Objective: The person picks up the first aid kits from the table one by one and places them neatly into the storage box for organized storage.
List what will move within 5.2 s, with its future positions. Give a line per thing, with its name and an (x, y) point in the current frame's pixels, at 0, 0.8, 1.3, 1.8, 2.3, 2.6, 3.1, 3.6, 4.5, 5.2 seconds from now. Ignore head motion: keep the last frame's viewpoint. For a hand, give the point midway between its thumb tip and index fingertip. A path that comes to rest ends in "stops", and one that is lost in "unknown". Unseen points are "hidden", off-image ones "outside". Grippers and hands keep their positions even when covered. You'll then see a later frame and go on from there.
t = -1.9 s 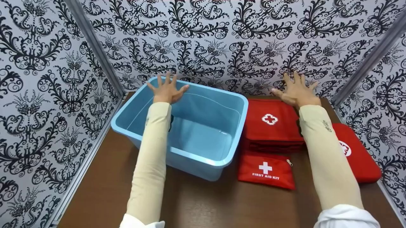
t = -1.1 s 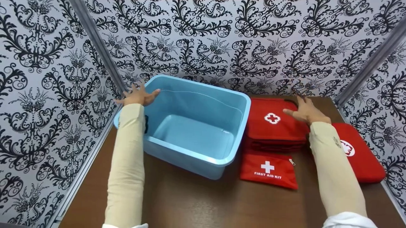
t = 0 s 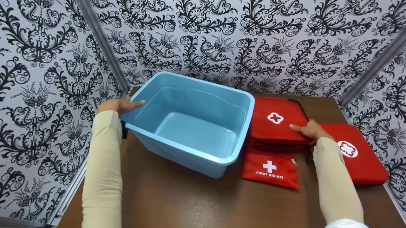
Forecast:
soft red first aid bag with black zipper: (277, 122) (277, 122) (277, 122) (276, 122) (279, 119) (280, 119) (281, 120) (282, 121) (295, 100) (308, 82)
right hand: (301, 126) (304, 127) (303, 131) (306, 129) (306, 121) (305, 122) (309, 119) (312, 118) (329, 104) (345, 90)

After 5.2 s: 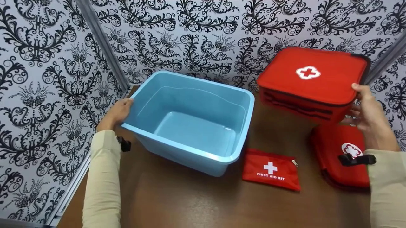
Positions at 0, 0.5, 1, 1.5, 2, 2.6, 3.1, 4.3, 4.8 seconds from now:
soft red first aid bag with black zipper: (311, 82) (294, 74) (267, 74) (243, 78) (214, 82) (192, 94) (182, 103) (178, 110) (178, 112)
right hand: (349, 91) (332, 84) (303, 87) (276, 90) (245, 90) (222, 98) (206, 105) (193, 107) (191, 109)

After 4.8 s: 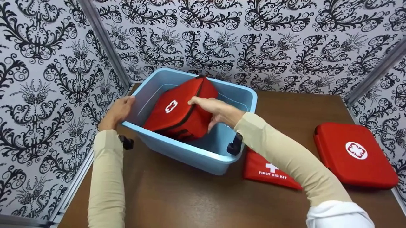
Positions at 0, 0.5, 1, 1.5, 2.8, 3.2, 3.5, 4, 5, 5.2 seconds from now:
soft red first aid bag with black zipper: (180, 110) (180, 113) (181, 114) (181, 114) (180, 121) stops
right hand: (193, 107) (192, 109) (196, 106) (202, 99) (208, 116) (212, 124) (207, 122) (202, 116) (236, 83) (251, 80)

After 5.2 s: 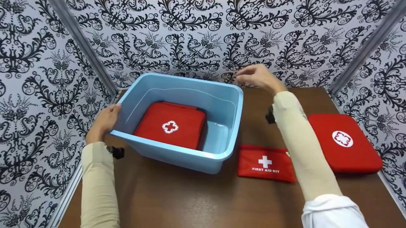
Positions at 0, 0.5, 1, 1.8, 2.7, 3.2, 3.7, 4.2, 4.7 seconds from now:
right hand: (238, 79) (268, 88) (295, 103) (338, 131) (365, 144) (369, 156) (364, 157) (362, 156) (363, 150)

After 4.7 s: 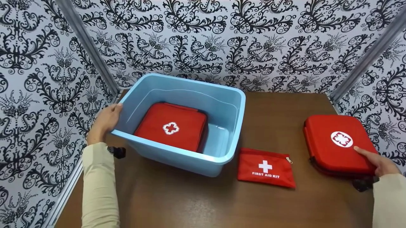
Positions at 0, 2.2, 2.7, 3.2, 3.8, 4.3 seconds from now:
hard red first aid case with round logo: (341, 143) (322, 95) (303, 89) (281, 84) (250, 87) (229, 88)
right hand: (364, 158) (354, 109) (335, 100) (313, 93) (284, 93) (265, 91)

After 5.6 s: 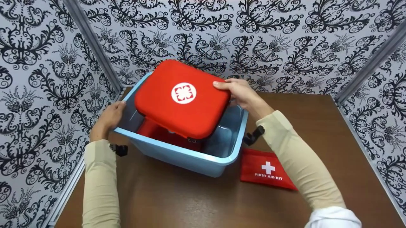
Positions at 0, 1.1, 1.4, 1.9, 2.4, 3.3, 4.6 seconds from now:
hard red first aid case with round logo: (183, 99) (168, 115) (168, 117) (167, 118) (169, 118) stops
right hand: (216, 86) (194, 102) (193, 103) (191, 106) (199, 111) (198, 115) (226, 96)

